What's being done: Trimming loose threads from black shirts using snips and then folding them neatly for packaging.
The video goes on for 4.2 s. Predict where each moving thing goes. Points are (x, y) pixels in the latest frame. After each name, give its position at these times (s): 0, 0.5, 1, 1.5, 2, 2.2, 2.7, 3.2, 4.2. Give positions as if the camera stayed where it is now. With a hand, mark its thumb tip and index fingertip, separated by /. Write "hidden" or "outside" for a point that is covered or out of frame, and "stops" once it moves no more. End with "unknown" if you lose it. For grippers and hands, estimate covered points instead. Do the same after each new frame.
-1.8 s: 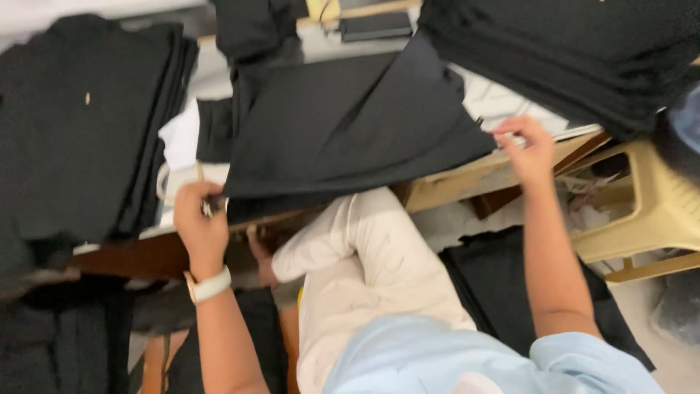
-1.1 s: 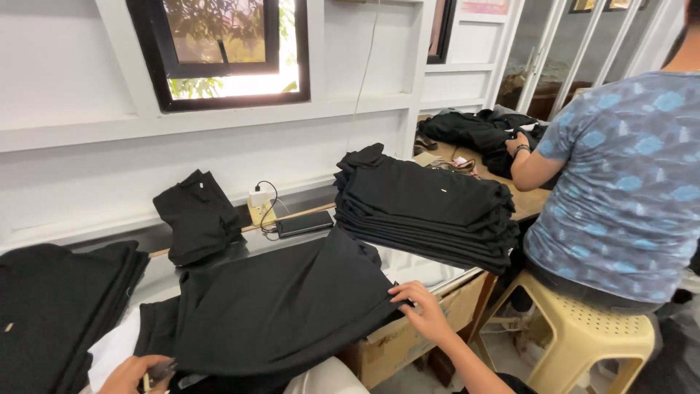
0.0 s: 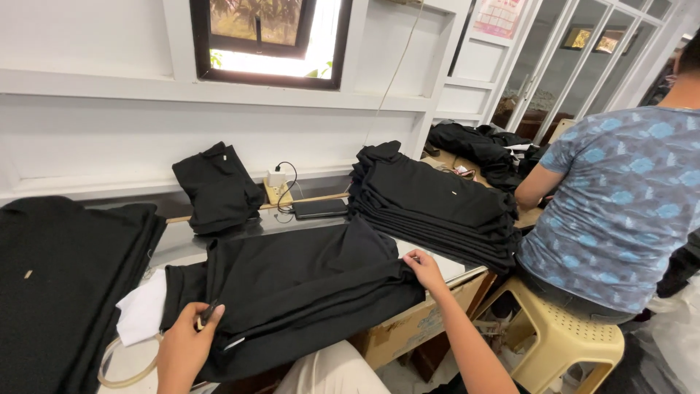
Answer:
black shirt: (310, 290) (326, 278) (315, 278) (298, 301) (304, 302) (309, 305) (318, 314) (309, 317) (307, 318)
thread snips: (205, 316) (202, 322) (179, 328) (154, 335) (166, 333) (173, 331) outside (349, 342) (372, 350)
left hand: (219, 304)/(208, 315) (222, 311)/(209, 307) (205, 312)/(203, 311) (174, 323)/(168, 321) (184, 320)/(179, 321) (198, 316)/(184, 319) (179, 384)/(156, 382) (364, 342)/(349, 342) (389, 345)/(377, 350)
right hand: (405, 256)/(404, 261) (410, 250)/(412, 247) (363, 243)/(368, 230) (407, 271)/(408, 264) (420, 279)/(411, 279) (404, 286)/(411, 283) (433, 307)/(429, 306) (388, 339)/(402, 344) (383, 303)/(391, 317)

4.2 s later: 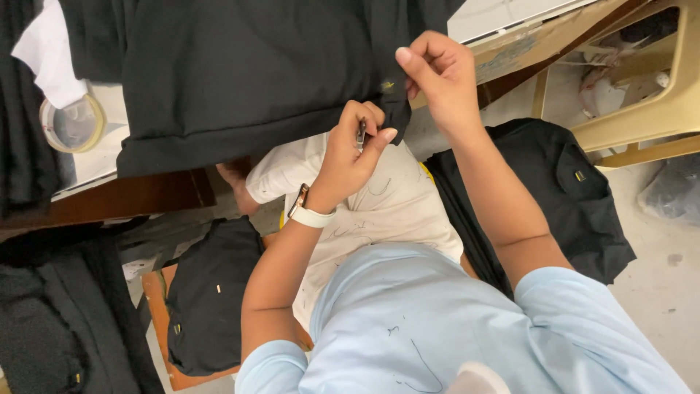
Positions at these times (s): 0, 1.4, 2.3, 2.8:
thread snips: (361, 135) (351, 141) (336, 118) (369, 156)
left hand: (389, 129)/(368, 134) (384, 131)/(365, 141) (376, 123)/(355, 128) (394, 159)/(376, 160)
right hand: (400, 50)/(412, 74) (407, 122)/(406, 131) (403, 130)/(432, 113) (403, 110)/(413, 66)

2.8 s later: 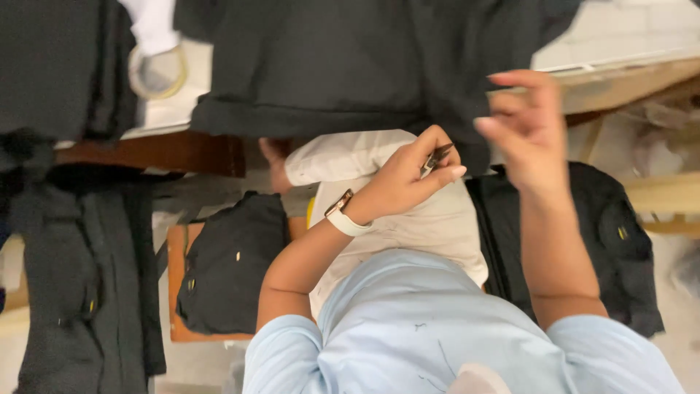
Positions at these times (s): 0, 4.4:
left hand: (461, 168)/(442, 165) (138, 73)/(141, 60)
right hand: (479, 122)/(502, 81) (376, 81)/(357, 55)

